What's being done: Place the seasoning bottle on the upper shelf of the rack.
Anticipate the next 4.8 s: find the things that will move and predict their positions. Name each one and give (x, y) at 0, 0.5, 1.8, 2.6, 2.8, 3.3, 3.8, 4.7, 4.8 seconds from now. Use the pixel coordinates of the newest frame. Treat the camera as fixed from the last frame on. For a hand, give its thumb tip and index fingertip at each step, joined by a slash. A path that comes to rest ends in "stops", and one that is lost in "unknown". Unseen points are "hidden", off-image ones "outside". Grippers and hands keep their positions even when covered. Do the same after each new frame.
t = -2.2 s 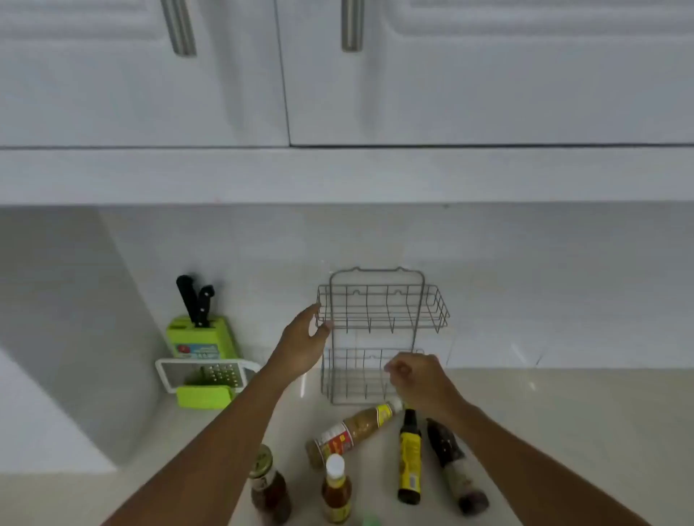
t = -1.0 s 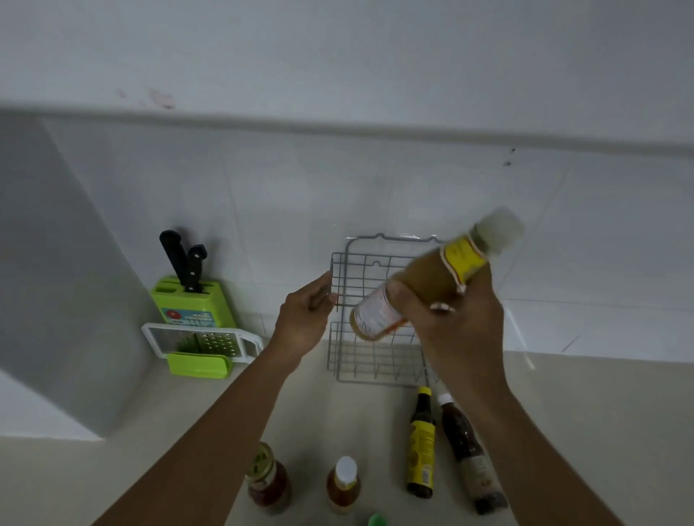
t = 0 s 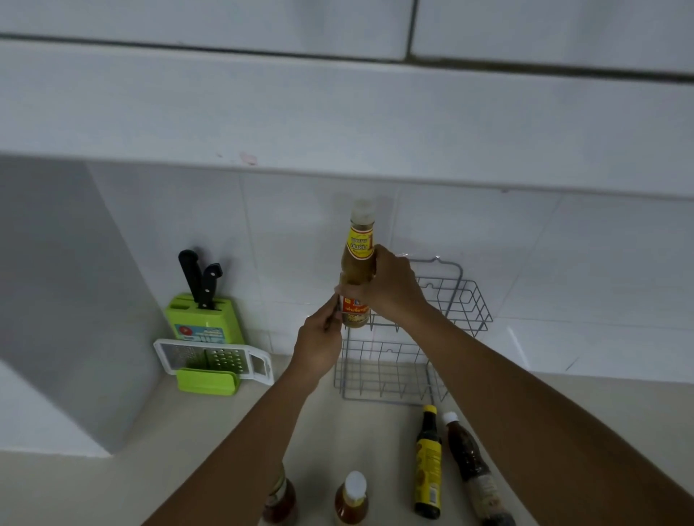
Maggi bottle with yellow cap and label: (428, 465) (428, 465) (469, 339) (407, 271) (408, 274) (402, 289) (395, 289) (390, 285) (390, 285)
dark brown sauce bottle with white cap: (475, 473) (475, 473) (474, 459) (484, 263) (455, 264) (425, 284) stops
red sauce bottle with gold cap: (280, 500) (280, 500) (280, 500) (280, 500) (280, 500) (280, 500) (280, 500) (280, 500) (269, 524)
left hand: (334, 311)/(338, 288) (398, 311)/(409, 290) (470, 325)/(476, 301) (417, 283)/(397, 262) (423, 273)/(401, 262) (411, 256)/(393, 255) (405, 258)/(386, 268) (239, 481)/(262, 438) outside/(280, 464)
right hand: (336, 290)/(360, 258) (416, 315)/(422, 286) (464, 478)/(478, 459) (469, 273)/(487, 247) (448, 278)/(460, 250) (435, 302)/(427, 267) (416, 311)/(419, 284) (365, 379)/(351, 374) (332, 410)/(311, 405)

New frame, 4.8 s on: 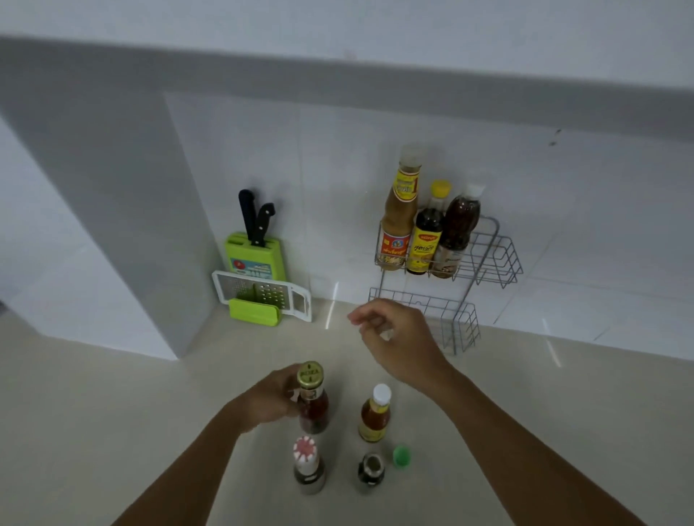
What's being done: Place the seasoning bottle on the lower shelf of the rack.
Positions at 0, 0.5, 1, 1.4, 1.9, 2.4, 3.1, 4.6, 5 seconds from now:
red sauce bottle with gold cap: (312, 401) (308, 383) (316, 339) (330, 339) (346, 332) (348, 297) (385, 289) stops
left hand: (296, 418)/(317, 376) (321, 418)/(325, 381) (341, 365)/(347, 340) (353, 363)/(352, 341) (365, 354)/(359, 331) (362, 316)/(351, 291) (364, 344)/(359, 316) (342, 371)/(353, 351) (348, 398)/(365, 365)
right hand: (367, 325)/(351, 318) (328, 367)/(311, 340) (363, 278)/(380, 297) (370, 280)/(377, 295) (390, 270)/(381, 283) (378, 259)/(375, 280) (382, 305)/(383, 286) (390, 314)/(389, 302) (378, 402)/(374, 390)

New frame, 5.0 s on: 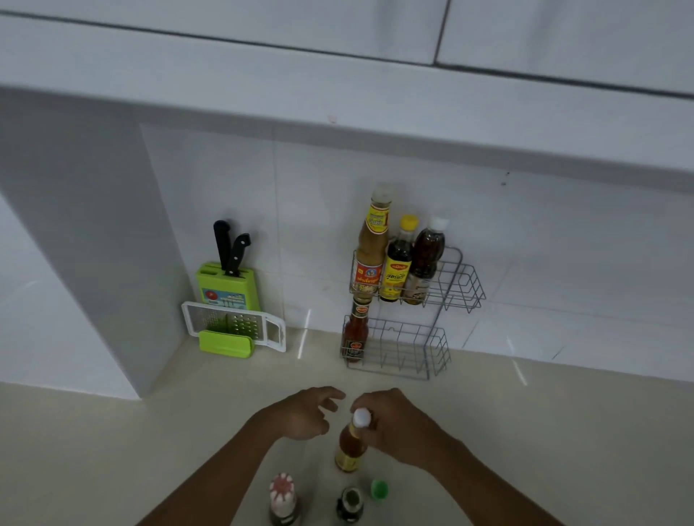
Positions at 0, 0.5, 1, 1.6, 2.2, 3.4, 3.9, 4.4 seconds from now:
small orange sauce bottle with white cap: (352, 442) (347, 380) (358, 333) (358, 337) (363, 335) (392, 323) (377, 327) (379, 327)
left hand: (325, 429)/(342, 394) (357, 411)/(370, 387) (362, 354)/(355, 334) (363, 360)/(360, 337) (361, 353)/(360, 319) (350, 370)/(349, 337) (348, 367)/(351, 335) (345, 373)/(334, 347)
right hand: (356, 431)/(352, 419) (372, 346)/(382, 340) (387, 284)/(399, 320) (382, 286)/(398, 326) (386, 297)/(393, 332) (394, 336)/(398, 316) (384, 339)/(381, 317) (380, 345)/(384, 329)

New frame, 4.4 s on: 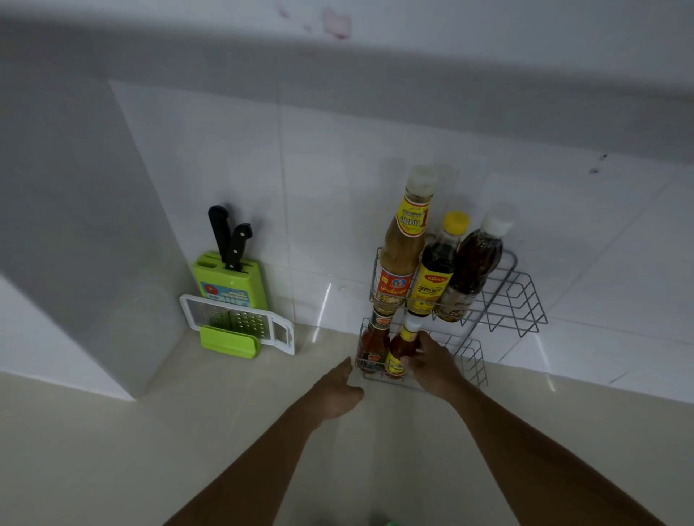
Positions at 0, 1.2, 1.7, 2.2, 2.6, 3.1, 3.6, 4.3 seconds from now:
small dark bottle with green label: outside outside (373, 504) (374, 422) (376, 440) (392, 430) (388, 434) (397, 471)
green bottle cap: hidden outside outside (458, 395) (409, 430) (430, 447) (426, 427) hidden
left hand: (358, 393)/(346, 357) (342, 457)/(358, 443) (352, 512)/(381, 449) (386, 443)/(401, 404) (388, 470)/(399, 443) (394, 445)/(386, 408) (396, 466)/(404, 445) (405, 494)/(406, 476)
right hand: (401, 359)/(407, 339) outside (351, 508)/(365, 477) (416, 373)/(410, 343) (411, 405)/(390, 370) (403, 388)/(450, 417) (429, 418)/(418, 384) (431, 398)/(451, 424)

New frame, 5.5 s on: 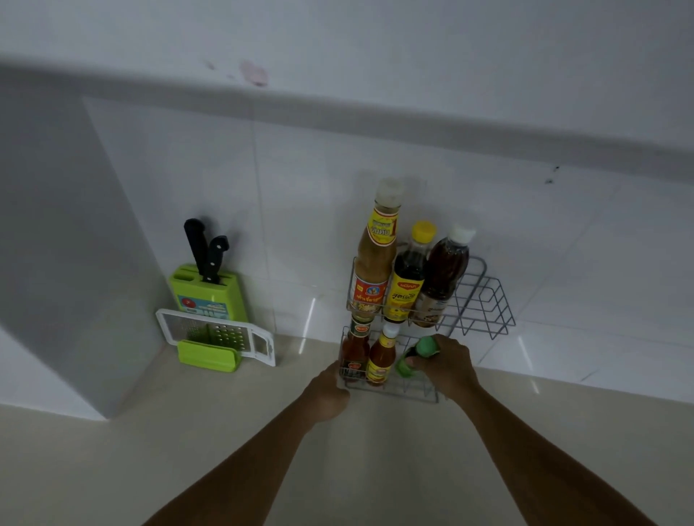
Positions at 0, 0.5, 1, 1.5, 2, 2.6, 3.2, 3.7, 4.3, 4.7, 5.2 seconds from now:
small dark bottle with green label: (415, 358) (403, 367) stops
green bottle cap: (427, 347) (410, 354) stops
dark sauce bottle with red-and-white cap: outside outside outside outside (293, 492) (369, 420) (408, 436) (422, 462) (445, 418) (457, 363) (431, 361)
left hand: (342, 395)/(343, 357) (342, 395)/(343, 357) (308, 411)/(316, 388) outside/(269, 493) outside (369, 477)/(355, 421) (403, 507)/(397, 438) outside/(434, 477) (433, 484)/(415, 418) (350, 391)/(327, 356) (348, 392)/(340, 355)
right hand: (407, 363)/(419, 353) (395, 377)/(407, 363) (412, 397)/(411, 363) outside (299, 488)/(317, 467) (434, 372)/(456, 413) (486, 416)/(496, 416) (497, 410)/(521, 446) (444, 434)/(451, 424) (449, 374)/(449, 361) (429, 367)/(436, 354)

